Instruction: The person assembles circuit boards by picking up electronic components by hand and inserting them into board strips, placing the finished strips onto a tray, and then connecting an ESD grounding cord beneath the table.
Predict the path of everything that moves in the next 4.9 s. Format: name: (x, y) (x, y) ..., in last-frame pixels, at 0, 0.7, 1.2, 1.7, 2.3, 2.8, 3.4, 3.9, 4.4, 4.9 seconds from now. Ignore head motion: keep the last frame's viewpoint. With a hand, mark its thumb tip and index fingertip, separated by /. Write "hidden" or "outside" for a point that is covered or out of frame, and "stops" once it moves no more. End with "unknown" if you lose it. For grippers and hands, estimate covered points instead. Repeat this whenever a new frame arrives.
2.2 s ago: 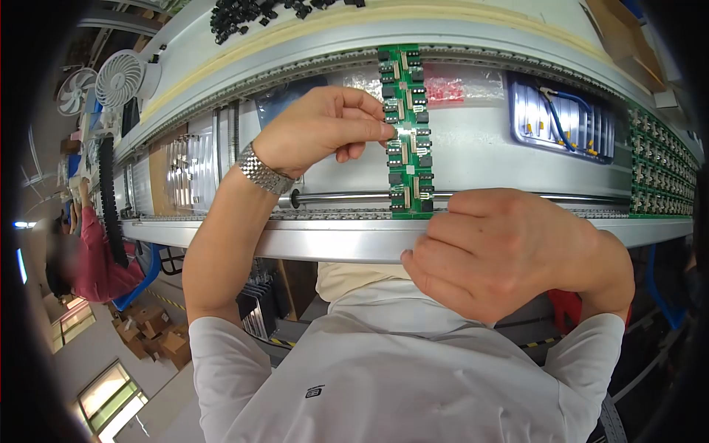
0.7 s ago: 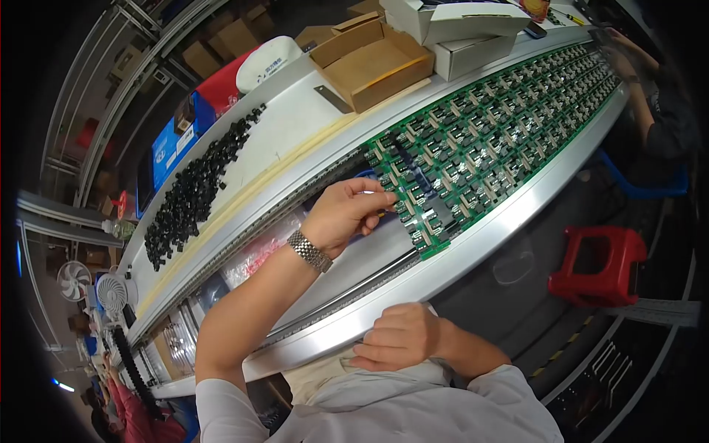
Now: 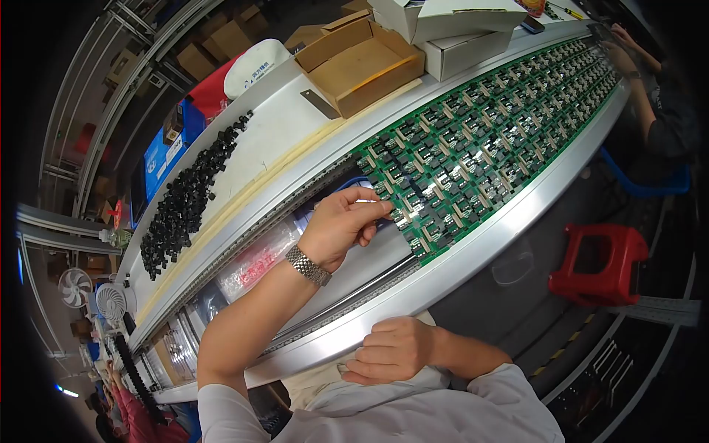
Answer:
clear plastic bag of red parts: (257, 266) (257, 266) (257, 266) (257, 266) (232, 291) (240, 286) (234, 295) (234, 301) (239, 304) (270, 291)
left hand: (386, 207)/(382, 203) (388, 205)/(386, 203) (382, 206)/(384, 208) (260, 298)/(265, 295) (231, 325)/(233, 318) (225, 308)/(225, 308) (210, 308)/(216, 298) (190, 304)/(198, 302) (217, 316)/(227, 309) (221, 336)/(230, 327)
right hand: (347, 364)/(357, 361) (347, 363)/(355, 360) (345, 365)/(353, 362) (314, 358)/(324, 352) (242, 296)/(241, 286) (244, 304)/(242, 294) (248, 303)/(251, 293) (249, 300)/(248, 287) (249, 299)/(249, 287) (420, 404)/(419, 394)

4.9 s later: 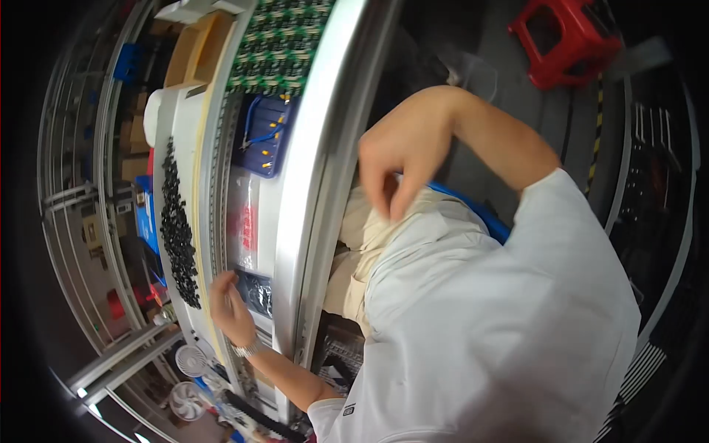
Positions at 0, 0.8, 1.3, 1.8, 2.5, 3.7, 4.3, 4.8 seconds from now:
blue coiled ESD cord with metal clip: hidden (356, 165) (357, 165) (384, 69) (383, 70) (416, 88) (412, 77) (410, 72)
thin blue grounding wire: hidden hidden hidden hidden hidden (367, 133) (371, 128) (375, 118)
left hand: (236, 287)/(236, 274) (398, 229)/(399, 221) (384, 200)/(363, 182) (384, 205)/(373, 188) (387, 212)/(378, 196) (373, 187)/(362, 174) (380, 193)/(363, 178) (384, 190)/(364, 175)
right hand: (396, 214)/(393, 207) (367, 166)/(363, 170) (368, 166)/(364, 172) (387, 75)/(381, 81) (387, 72)/(381, 78) (418, 82)/(412, 95) (412, 68)/(408, 86) (407, 66)/(404, 77)

